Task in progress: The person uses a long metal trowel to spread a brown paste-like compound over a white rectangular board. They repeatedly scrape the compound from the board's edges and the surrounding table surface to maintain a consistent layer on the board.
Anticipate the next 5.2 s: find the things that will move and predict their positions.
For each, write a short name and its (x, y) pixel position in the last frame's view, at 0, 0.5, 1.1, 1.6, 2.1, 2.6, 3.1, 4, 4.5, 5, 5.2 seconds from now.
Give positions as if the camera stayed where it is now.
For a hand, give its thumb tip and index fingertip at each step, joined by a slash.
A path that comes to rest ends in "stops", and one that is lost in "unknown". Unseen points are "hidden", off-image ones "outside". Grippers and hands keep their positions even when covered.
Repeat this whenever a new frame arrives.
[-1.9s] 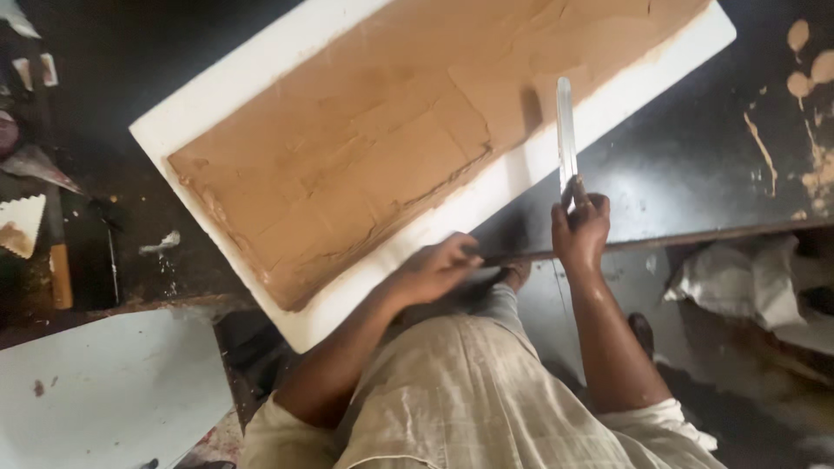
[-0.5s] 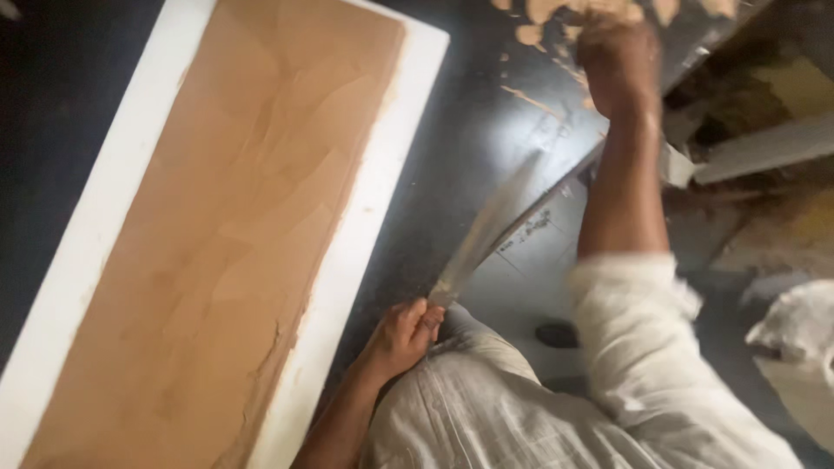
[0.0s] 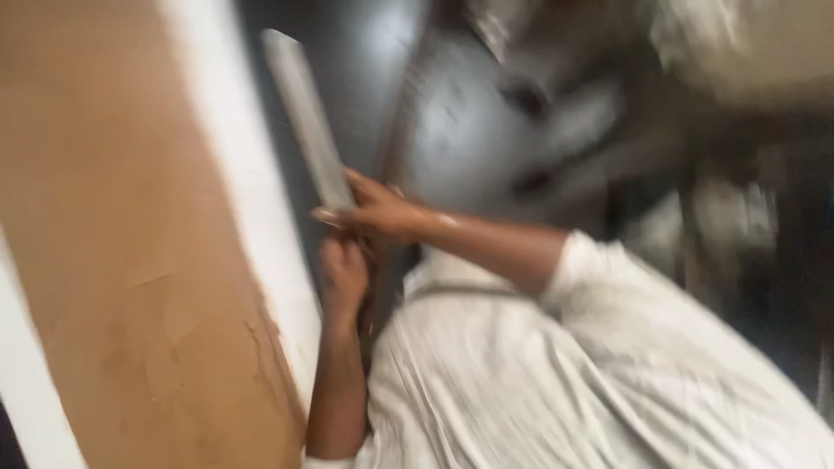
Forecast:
long metal spatula: (317, 146) (496, 132) (396, 174) (312, 143) (258, 241) (421, 115) (347, 176) (283, 240) (310, 186) (475, 98) (422, 144)
left hand: (353, 243)/(351, 241) (475, 218)/(475, 200) (425, 265)/(412, 256) (373, 301)/(346, 286) (375, 281)/(359, 267) (411, 221)/(409, 210) (370, 239)/(362, 230) (360, 326)/(362, 313) (369, 257)/(366, 248) (437, 195)/(434, 206) (419, 211)/(423, 222)
right hand: (332, 215)/(332, 173) (460, 188)/(496, 151) (424, 216)/(426, 191) (352, 177)/(354, 167) (315, 249)/(308, 236) (442, 100)/(441, 94) (385, 54)/(380, 42) (324, 260)/(327, 250) (342, 227)/(329, 198) outside outside

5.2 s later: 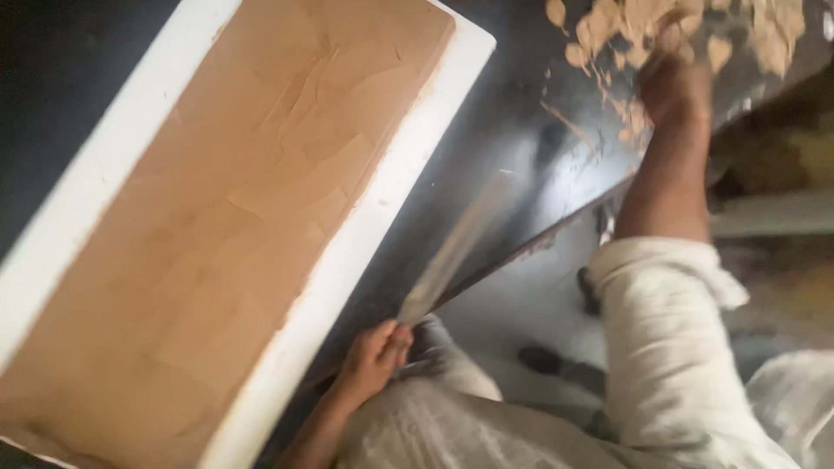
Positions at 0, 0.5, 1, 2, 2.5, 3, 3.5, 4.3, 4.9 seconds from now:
long metal spatula: (440, 266) (404, 217) (360, 241) (314, 292) (326, 295) (377, 312) (359, 299) (417, 288) (544, 359)
left hand: (406, 328)/(404, 339) (409, 317)/(408, 304) (329, 395)/(334, 372) (342, 370)/(346, 366) (355, 377)/(358, 374) (340, 369)/(342, 385) (328, 360)/(331, 373) (378, 351)/(381, 366) (445, 399)/(440, 399)
right hand: (648, 82)/(644, 91) (396, 283)/(400, 234) (381, 292)/(383, 262) (427, 331)/(440, 284) (702, 431)/(673, 370) (393, 364)/(392, 329) (390, 362)/(384, 324) (399, 352)/(400, 357) (692, 331)/(685, 318)

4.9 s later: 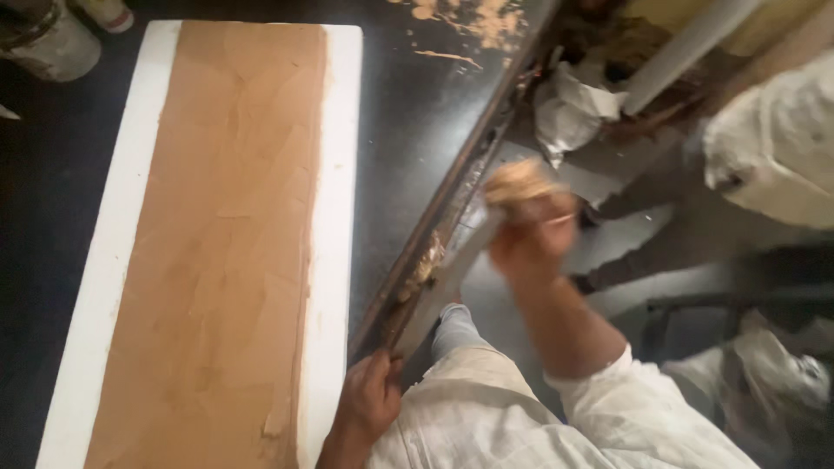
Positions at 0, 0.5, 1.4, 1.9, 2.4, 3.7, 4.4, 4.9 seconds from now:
long metal spatula: (443, 287) (340, 262) (343, 305) (352, 279) (369, 294) (356, 282) (350, 274) (367, 266)
left hand: (390, 365)/(387, 368) (343, 329)/(357, 332) (333, 365)/(337, 354) (330, 333)/(334, 337) (348, 341)/(349, 343) (342, 334)/(351, 346) (336, 318)/(343, 338) (357, 328)/(370, 344)
right hand: (528, 200)/(520, 193) (450, 88)/(457, 92) (409, 233)/(373, 216) (401, 337)/(355, 288) (371, 373)/(367, 295) (370, 321)/(370, 271) (372, 336)/(357, 293) (373, 316)/(375, 318)

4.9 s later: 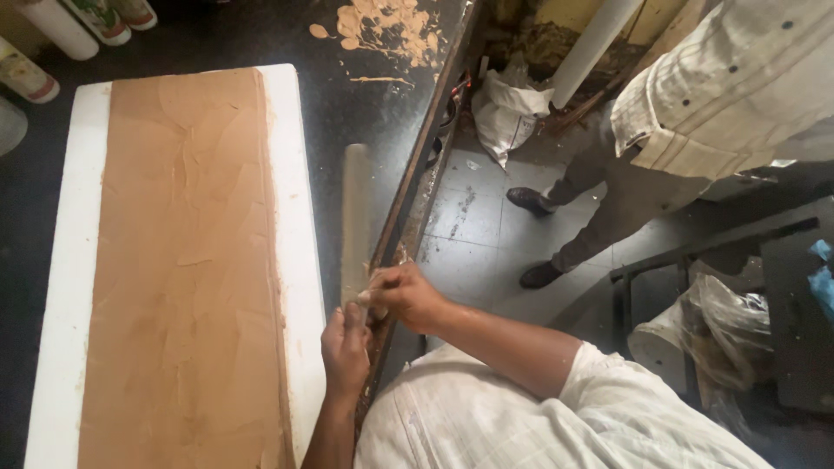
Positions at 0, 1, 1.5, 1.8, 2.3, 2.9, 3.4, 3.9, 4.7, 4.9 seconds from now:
long metal spatula: (354, 245) (336, 253) (301, 302) (213, 353) (268, 354) (249, 350) (265, 353) (274, 359) (302, 352) (287, 353)
left hand: (353, 305)/(367, 321) (343, 310)/(357, 320) (301, 365)/(316, 361) (230, 423)/(247, 426) (262, 425)/(277, 433) (257, 413)/(272, 420) (261, 414)/(268, 421) (268, 411)/(279, 424) (278, 418)/(287, 430) (271, 418)/(280, 424)
right hand: (367, 292)/(369, 293) (415, 140)/(447, 94) (311, 301)/(304, 269) (553, 424)/(461, 293) (282, 378)/(288, 323) (312, 379)/(324, 302) (300, 226)/(303, 237) (265, 375)/(280, 321) (333, 449)/(307, 423) (338, 438)/(304, 417)

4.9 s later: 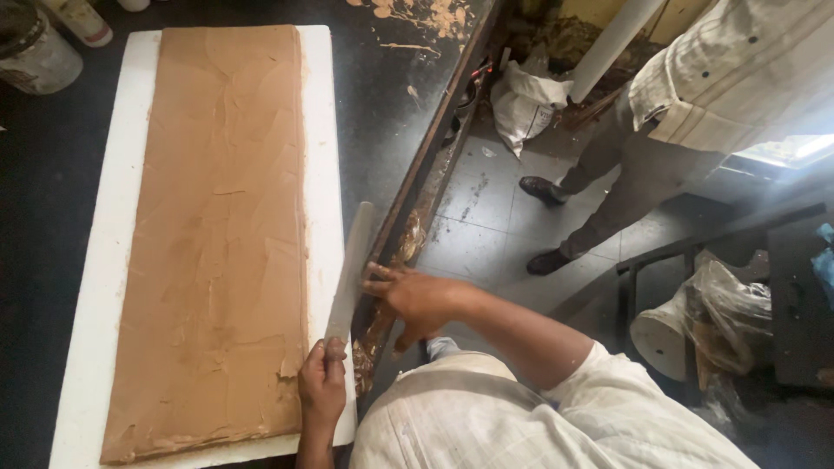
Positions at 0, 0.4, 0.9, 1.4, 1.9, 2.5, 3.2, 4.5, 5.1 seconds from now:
long metal spatula: (347, 287) (349, 281) (337, 285) (345, 282) (385, 284) (342, 300) (339, 254) (295, 157) (400, 239)
white rectangular board coated with brown paste: (219, 215) (219, 215) (219, 215) (219, 215) (219, 215) (219, 215) (150, 270) (159, 347) (135, 348)
left hand: (335, 344)/(341, 352) (342, 341)/(348, 349) (334, 342)/(338, 350) (336, 339)/(347, 357) (377, 347)/(383, 360) (354, 361)/(367, 366) outside outside (333, 399)/(344, 422)
right hand: (403, 355)/(369, 337) (377, 291)/(348, 262) (390, 319)/(350, 278) (362, 295)/(370, 244) (406, 267)/(409, 268) (416, 143)/(410, 117) (340, 294)/(338, 282) (318, 184)/(301, 159) (422, 264)/(420, 246)

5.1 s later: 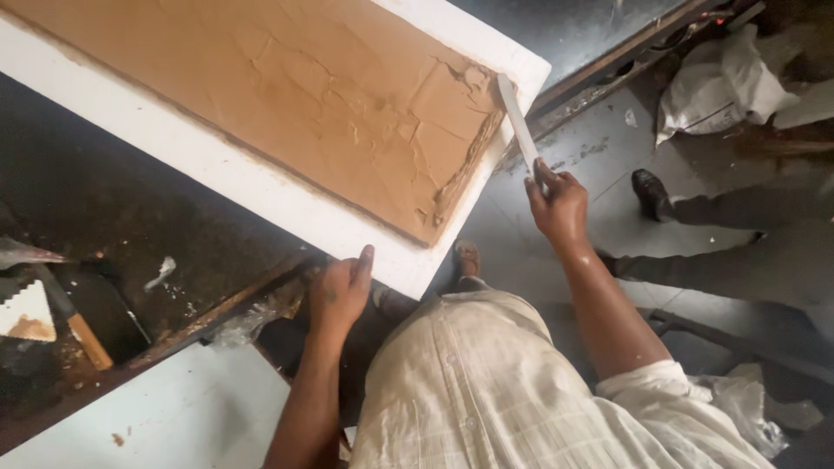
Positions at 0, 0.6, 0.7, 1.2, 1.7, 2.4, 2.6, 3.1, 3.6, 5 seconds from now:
long metal spatula: (524, 138) (496, 111) (523, 101) (573, 125) (564, 30) (495, 75) (467, 95) (623, 40) (496, 119) (442, 132)
white rectangular board coated with brown paste: (228, 59) (301, 29) stops
left hand: (369, 251)/(364, 278) (512, 211)/(505, 209) (538, 196)/(527, 210) (553, 191)/(538, 212) (561, 174)/(540, 176) (477, 203)/(476, 214) (476, 207)/(473, 218) (575, 150)/(574, 158) (500, 196)/(500, 203) (417, 190)/(414, 209)
right hand: (528, 179)/(539, 159) (510, 166)/(506, 171) (539, 164)/(541, 172) outside (551, 103)/(566, 59) (515, 115)/(519, 112) (499, 129)/(503, 134) (606, 87)/(603, 84) outside (448, 232)/(451, 162)

